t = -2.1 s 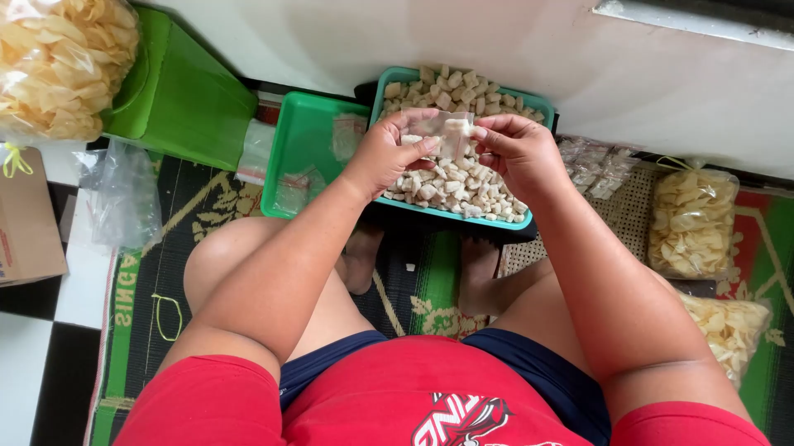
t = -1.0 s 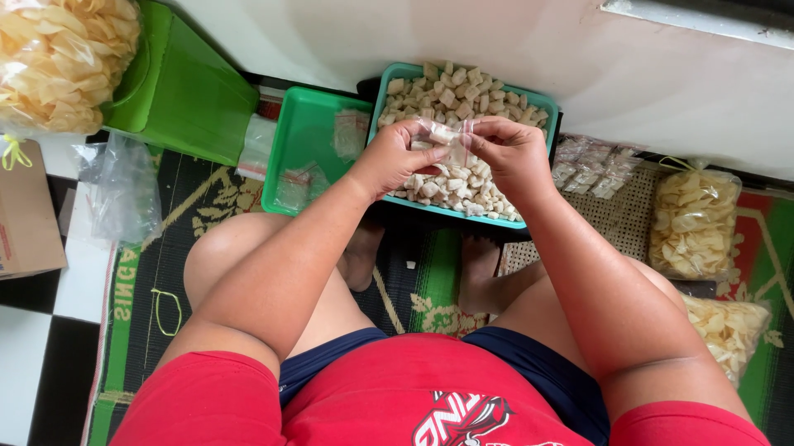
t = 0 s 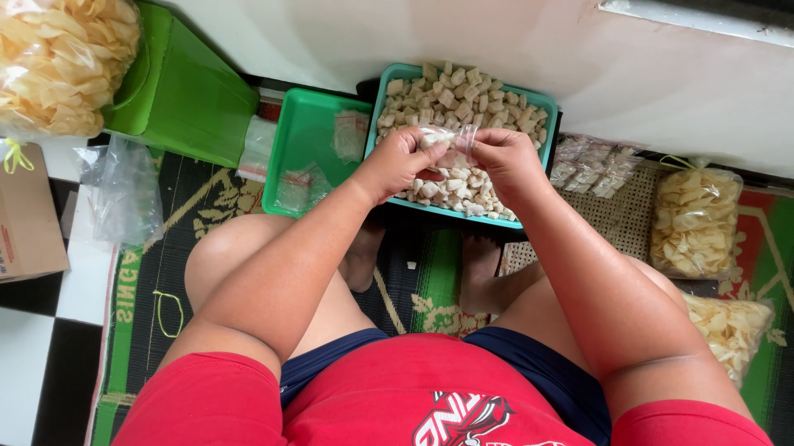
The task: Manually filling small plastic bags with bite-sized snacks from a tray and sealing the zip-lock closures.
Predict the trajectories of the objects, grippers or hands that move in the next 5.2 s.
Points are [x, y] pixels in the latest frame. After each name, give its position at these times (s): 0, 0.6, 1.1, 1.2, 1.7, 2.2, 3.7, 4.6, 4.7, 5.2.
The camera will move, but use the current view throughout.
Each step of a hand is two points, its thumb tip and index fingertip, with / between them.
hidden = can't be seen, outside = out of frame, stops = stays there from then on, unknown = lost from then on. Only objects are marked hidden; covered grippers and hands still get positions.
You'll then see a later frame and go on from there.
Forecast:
small clear zip-lock bag of snacks: [447, 145] [446, 146] [446, 149] [446, 150] [444, 149] [438, 137] [429, 133] [445, 148] stops
pale snack piece: hidden hidden hidden hidden hidden hidden [472, 133] [458, 146] [455, 149] [448, 152]
left hand: [450, 144]/[449, 142] [448, 148]/[445, 148] [455, 150]/[455, 149] [453, 147]/[458, 148] [444, 140]/[448, 149] [435, 123]/[447, 135] [421, 122]/[435, 129] [440, 139]/[442, 150] [445, 140]/[447, 155] [447, 143]/[450, 155]
right hand: [453, 144]/[458, 138] [451, 150]/[455, 141] [450, 144]/[452, 145] [451, 144]/[454, 145] [450, 159]/[453, 159] [468, 141]/[465, 126] [473, 145]/[477, 128] [468, 146]/[468, 136] [465, 147]/[466, 139] [457, 152]/[463, 144]

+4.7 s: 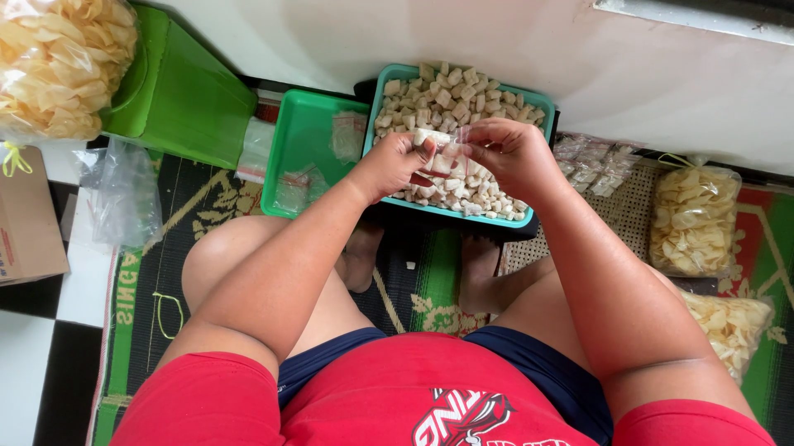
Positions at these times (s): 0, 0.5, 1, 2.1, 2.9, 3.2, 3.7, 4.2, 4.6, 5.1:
small clear zip-lock bag of snacks: [442, 149] [441, 152] [440, 146] [417, 129] [412, 130] [412, 131] [414, 134] [420, 138] [431, 150] [440, 155]
pale snack piece: hidden hidden hidden hidden hidden [459, 182] [461, 160] [463, 132] [452, 137] [457, 138]
left hand: [442, 140]/[444, 155] [443, 143]/[447, 155] [434, 133]/[440, 136] [422, 129]/[417, 119] [419, 127]/[411, 118] [418, 129]/[412, 120] [420, 133]/[414, 122] [429, 138]/[424, 125] [442, 147]/[438, 133] [440, 148]/[440, 140]
right hand: [462, 146]/[462, 138] [454, 152]/[460, 143] [458, 143]/[458, 138] [479, 140]/[475, 125] [462, 196]/[469, 187] [451, 189]/[452, 176] [446, 175]/[449, 168] [467, 138]/[470, 132] [460, 144]/[463, 137] [459, 143]/[464, 135]

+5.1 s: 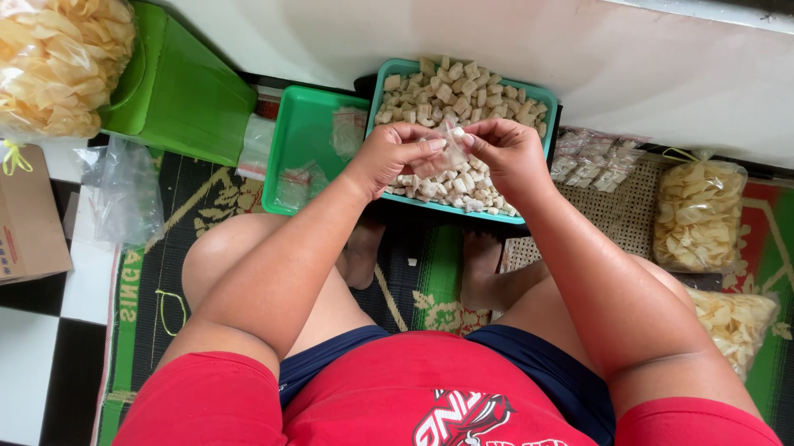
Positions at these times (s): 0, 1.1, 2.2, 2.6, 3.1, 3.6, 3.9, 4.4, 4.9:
small clear zip-lock bag of snacks: [439, 150] [435, 181] [433, 190] [434, 187] [433, 185] [428, 182] [416, 158] [409, 149] [419, 159]
left hand: [440, 143]/[439, 135] [447, 160]/[449, 151] [437, 165]/[441, 164] [445, 184]/[442, 168] [442, 174]/[443, 164] [436, 172]/[440, 166] [418, 148]/[421, 139] [409, 131]/[408, 137] [419, 133]/[421, 137]
right hand: [459, 137]/[464, 130] [453, 162]/[453, 152] [444, 171]/[442, 162] [453, 170]/[445, 162] [457, 170]/[450, 168] [459, 171]/[447, 171] [482, 163]/[476, 157] [479, 193]/[476, 193] [444, 180]/[443, 165]

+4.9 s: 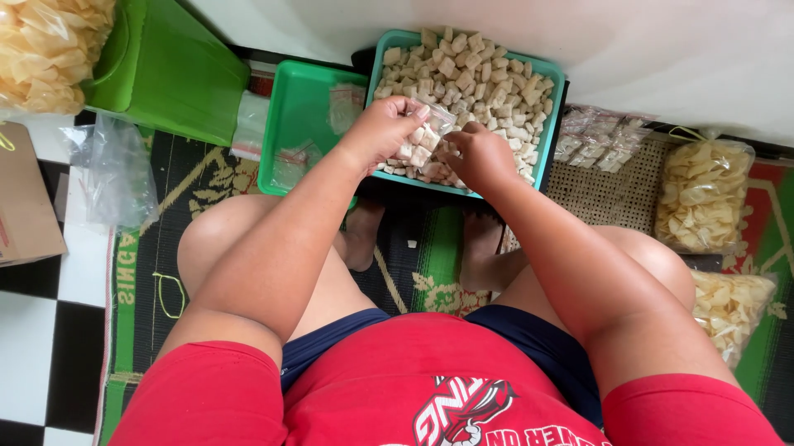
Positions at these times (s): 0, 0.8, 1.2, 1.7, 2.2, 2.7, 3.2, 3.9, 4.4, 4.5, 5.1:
small clear zip-lock bag of snacks: [422, 136] [429, 148] [432, 161] [436, 165] [431, 167] [431, 163] [414, 121] [405, 118] stops
pale snack piece: hidden [456, 119] [448, 145] hidden hidden hidden hidden hidden hidden hidden hidden
left hand: [422, 108]/[423, 113] [427, 147]/[437, 129] [438, 157]/[446, 141] [441, 156]/[452, 139] [438, 157]/[449, 143] [440, 151]/[447, 142] [413, 111]/[417, 103] [410, 115]/[413, 103] [409, 109]/[409, 101] stops
right hand: [447, 158]/[445, 143] [458, 119]/[461, 109] [450, 144]/[451, 133] [448, 145]/[452, 133] [444, 155]/[447, 143] [453, 150]/[453, 143] [490, 131]/[484, 125] [460, 155]/[459, 150] [454, 149]/[455, 145] [456, 139]/[453, 131] [479, 139]/[479, 128]

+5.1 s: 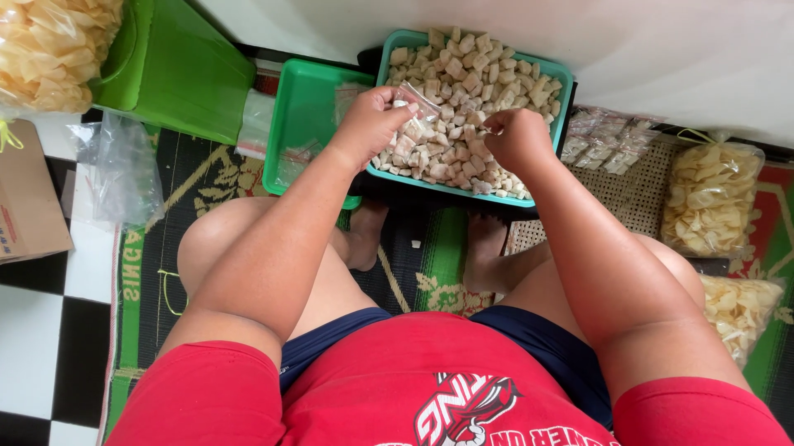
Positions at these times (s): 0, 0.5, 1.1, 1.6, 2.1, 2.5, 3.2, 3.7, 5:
small clear zip-lock bag of snacks: [411, 116] [409, 115] [405, 118] [430, 133] [442, 148] [438, 150] [442, 152] [458, 133] [712, 241]
pale snack piece: hidden hidden hidden [458, 119] [454, 147] hidden hidden hidden hidden
left hand: [416, 106]/[414, 100] [412, 101]/[412, 96] [407, 96]/[408, 102] [433, 102]/[435, 112] [457, 120]/[457, 125] [453, 115]/[453, 119] [462, 128]/[457, 124] [470, 105]/[466, 96] [335, 164]/[332, 159]
right hand: [486, 139]/[486, 128] [453, 130]/[447, 121] [440, 115]/[444, 110] [461, 119]/[467, 114] [458, 153]/[461, 143] [458, 161]/[455, 147] [468, 150]/[463, 140] [477, 108]/[475, 107] [730, 234]/[735, 229]

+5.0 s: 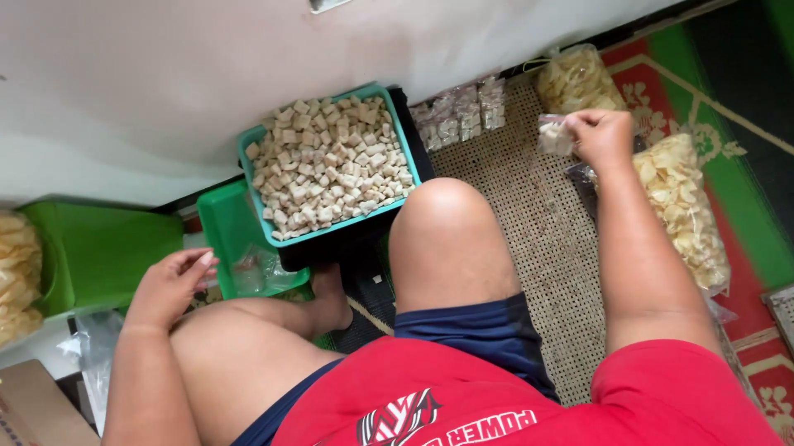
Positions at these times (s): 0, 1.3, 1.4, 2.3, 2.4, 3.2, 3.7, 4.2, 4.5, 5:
small clear zip-lock bag of snacks: [556, 135] [430, 132] [433, 131] hidden hidden hidden hidden hidden hidden hidden
empty clear zip-lock bag: hidden hidden hidden hidden hidden hidden hidden [263, 193] [238, 212] [204, 170]
left hand: [210, 256]/[214, 253] [207, 242]/[210, 249] [211, 238]/[213, 246] [250, 237]/[249, 230] [249, 242]/[247, 237] [263, 208]/[257, 211] [263, 183]/[263, 194] [259, 200]/[262, 195] [244, 211]/[241, 212] [192, 171]/[195, 168]
right hand: [566, 121]/[567, 115] [439, 128]/[435, 123] [445, 122]/[442, 117] [345, 172]/[360, 165] [358, 175]/[373, 168] [327, 198]/[345, 193] [345, 190]/[357, 190] [343, 183]/[356, 185] [346, 179]/[362, 180] [321, 176]/[327, 167]

